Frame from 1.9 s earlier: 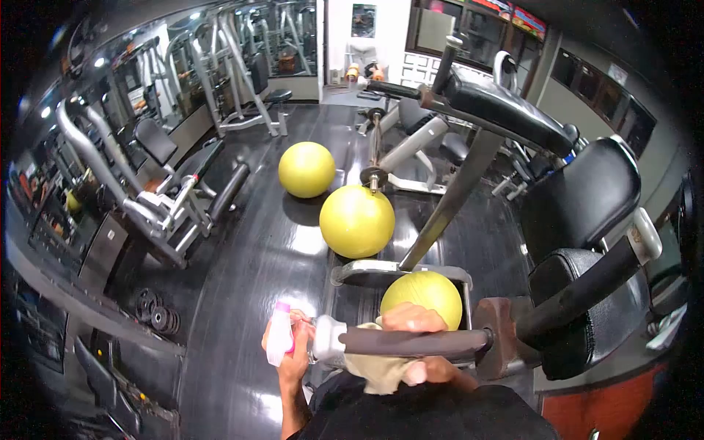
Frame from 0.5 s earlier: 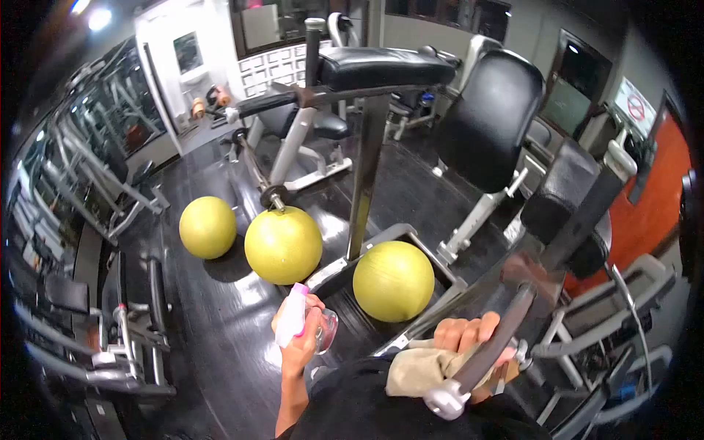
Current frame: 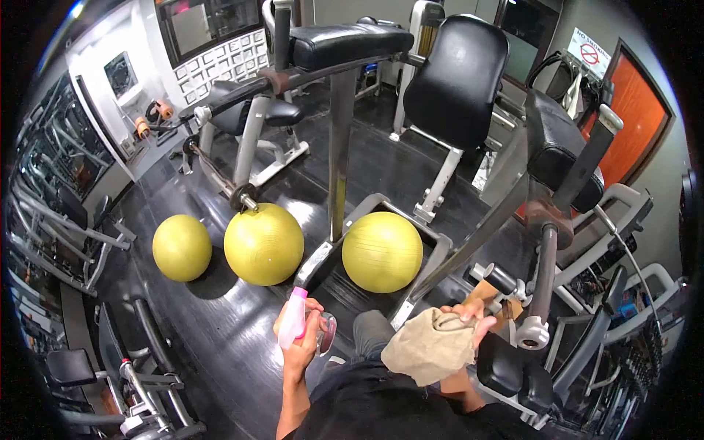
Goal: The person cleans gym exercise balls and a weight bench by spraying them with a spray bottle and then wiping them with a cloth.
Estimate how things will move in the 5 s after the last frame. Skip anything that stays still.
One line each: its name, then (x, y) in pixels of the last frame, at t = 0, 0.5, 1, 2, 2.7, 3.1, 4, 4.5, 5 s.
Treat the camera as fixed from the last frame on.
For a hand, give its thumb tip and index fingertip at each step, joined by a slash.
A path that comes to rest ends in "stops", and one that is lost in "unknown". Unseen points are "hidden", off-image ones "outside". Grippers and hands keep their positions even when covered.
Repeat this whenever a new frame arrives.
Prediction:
clear spray bottle with pink nozzle: (305, 326) (286, 300) (300, 252) (318, 249) (301, 270) (291, 297) (267, 315) stops
beige cleaning cloth: (429, 345) (379, 284) (376, 257) (373, 262) (346, 301) (318, 329) (284, 350) (295, 354) (330, 339)
yellow exercise ball: (382, 252) (382, 252) (382, 252) (382, 244) (356, 271) (339, 295) (306, 315) (306, 317) (302, 319)
left hand: (316, 312)/(313, 306) (295, 286)/(296, 284) (311, 245)/(311, 243) (326, 245)/(326, 245) (309, 267)/(309, 265) (300, 297)/(299, 297) (276, 318)/(275, 317) (274, 321)/(271, 321) (278, 317)/(278, 315)
right hand: (500, 323)/(467, 317) (374, 292)/(391, 274) (378, 262)/(381, 252) (378, 248)/(388, 243) (360, 291)/(365, 281) (326, 329)/(335, 316) (292, 352)/(301, 341) (301, 359)/(308, 352) (336, 348)/(340, 341)

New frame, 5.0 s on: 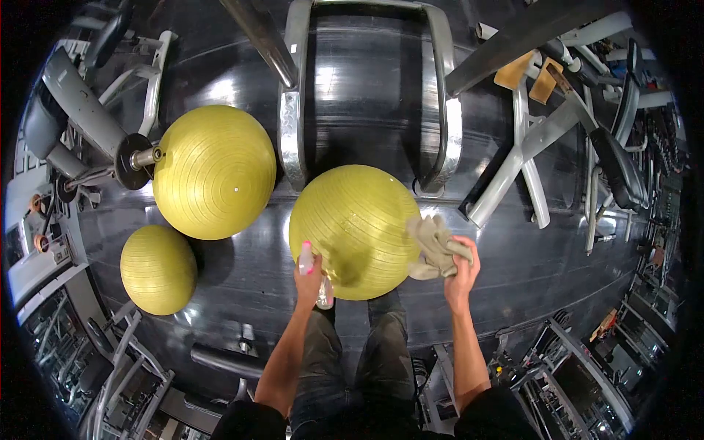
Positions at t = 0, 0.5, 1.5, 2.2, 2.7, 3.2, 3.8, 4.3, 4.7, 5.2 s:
clear spray bottle with pink nozzle: (313, 274) (335, 278) (334, 273) (332, 249) (327, 256) (335, 257) (330, 237) (337, 252) (339, 273) (322, 284)
beige cleaning cloth: (433, 247) (364, 201) (364, 231) (392, 206) (389, 212) (358, 237) (381, 210) (401, 188) (375, 192) (332, 212)
yellow exercise ball: (354, 232) (363, 232) (361, 234) (360, 226) (359, 229) (363, 228) (362, 219) (360, 224) (363, 230) (358, 234)
left hand: (322, 258)/(318, 255) (342, 261)/(338, 260) (345, 268)/(320, 252) (344, 241)/(319, 228) (340, 250)/(315, 236) (347, 251)/(321, 236) (343, 227)/(317, 216) (350, 250)/(324, 236) (350, 268)/(325, 254) (333, 279)/(311, 265)
right hand: (453, 256)/(451, 240) (373, 217)/(382, 201) (364, 252)/(359, 242) (393, 219)/(402, 213) (388, 225)/(389, 212) (369, 247)/(357, 237) (387, 221)/(383, 210) (398, 213)/(395, 202) (379, 214)/(374, 203) (344, 215)/(334, 212)

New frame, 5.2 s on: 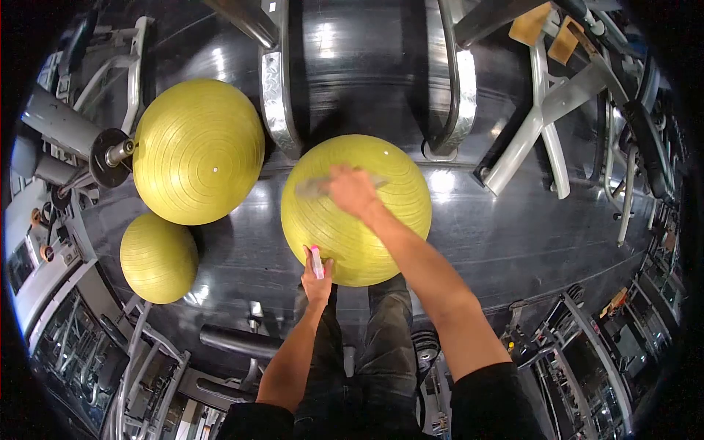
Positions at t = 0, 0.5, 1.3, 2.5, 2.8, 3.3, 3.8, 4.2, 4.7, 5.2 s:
clear spray bottle with pink nozzle: (318, 267) (319, 269) (328, 251) (292, 218) (291, 221) (306, 210) (343, 212) (342, 213) (324, 173) (316, 155)
beige cleaning cloth: (324, 186) (408, 177) (355, 204) (409, 150) (363, 216) (398, 209) (449, 146) (387, 149) (425, 105) (378, 198)
yellow exercise ball: (355, 210) (355, 210) (365, 205) (350, 191) (348, 192) (363, 183) (375, 173) (377, 171) (370, 156) (368, 149)
left hand: (330, 261)/(306, 246) (329, 261)/(304, 247) (340, 244)/(313, 228) (305, 197)/(285, 187) (305, 200)/(284, 191) (322, 190)/(314, 187) (361, 207)/(339, 181) (360, 207)/(338, 182) (342, 173)/(318, 150) (332, 160)/(312, 138)
right hand: (338, 188)/(327, 186) (400, 194)/(404, 184) (369, 226)/(362, 215) (402, 164)/(406, 150) (365, 245)/(356, 233) (407, 219)/(401, 204) (459, 150)/(460, 135) (402, 175)/(394, 161) (435, 125)/(436, 111) (382, 221)/(374, 211)

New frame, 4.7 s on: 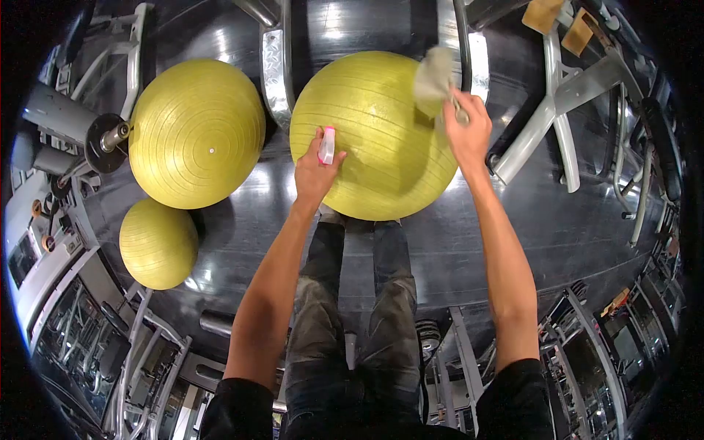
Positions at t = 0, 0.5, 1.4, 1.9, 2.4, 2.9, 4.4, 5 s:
clear spray bottle with pink nozzle: (326, 153) (318, 135) (309, 252) (273, 190) (271, 213) (278, 216) (219, 269) (201, 354)
beige cleaning cloth: (437, 82) (384, 181) (422, 206) (451, 199) (450, 207) (459, 198) hidden hidden
yellow exercise ball: (375, 135) (374, 129) (368, 177) (359, 191) (363, 191) (370, 188) (389, 194) (370, 286)
left hand: (346, 154)/(320, 129) (335, 140)/(314, 116) (317, 244)/(310, 234) (289, 161)/(278, 167) (285, 190)/(283, 180) (281, 191)/(277, 186) (207, 233)/(214, 213) (188, 333)/(184, 315)
right hand: (447, 104)/(448, 89) (387, 206)/(378, 195) (433, 210)/(434, 197) (459, 188)/(456, 194) (448, 198)/(443, 201) (454, 184)/(462, 195) (542, 194)/(530, 175) (572, 229)/(550, 215)

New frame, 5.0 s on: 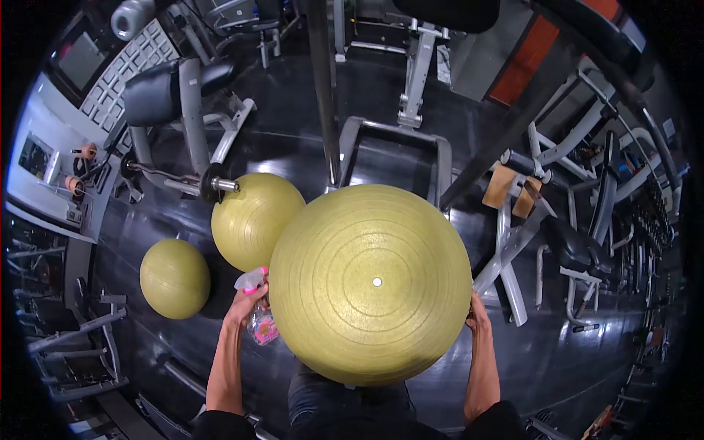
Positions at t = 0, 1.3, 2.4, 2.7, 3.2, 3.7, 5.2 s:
clear spray bottle with pink nozzle: (259, 307) (160, 434) (96, 382) (79, 364) (64, 324) (54, 293) (46, 236)
beige cleaning cloth: hidden (216, 247) (107, 253) (105, 256) (85, 252) (68, 218) (59, 171)
yellow exercise ball: (370, 285) (156, 347) (88, 315) (80, 306) (69, 281) (57, 250) (50, 201)
left hand: (268, 286)/(268, 280) (144, 417)/(143, 409) (87, 369)/(89, 366) (74, 352)/(75, 350) (61, 314)/(64, 311) (52, 283)/(55, 282) (45, 232)/(46, 233)
right hand: (466, 285)/(456, 285) (192, 246)/(200, 253) (96, 250)/(105, 252) (96, 254)/(106, 253) (79, 246)/(88, 244) (64, 215)/(70, 211) (56, 171)/(60, 171)

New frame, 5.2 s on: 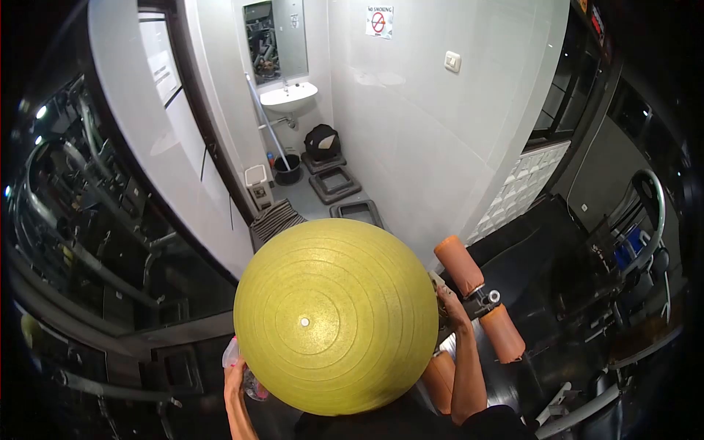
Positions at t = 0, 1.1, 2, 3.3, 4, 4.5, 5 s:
clear spray bottle with pink nozzle: (243, 368) (312, 159) (317, 115) (311, 123) (314, 132) stops
beige cleaning cloth: (441, 302) (436, 225) hidden hidden (336, 172) (340, 167) (338, 163)
yellow exercise ball: (336, 317) (378, 174) (349, 136) (329, 142) (332, 147) stops
left hand: (242, 352)/(244, 349) (321, 156)/(325, 156) (323, 115)/(329, 117) (317, 124)/(318, 127) (321, 131)/(321, 135) (324, 140)/(324, 142) (320, 136)/(322, 135)
right hand: (436, 287)/(428, 281) (440, 208)/(439, 217) (378, 174)/(380, 182) (343, 171)/(342, 181) (345, 166)/(342, 176) (338, 159)/(343, 172) (338, 160)/(338, 165)

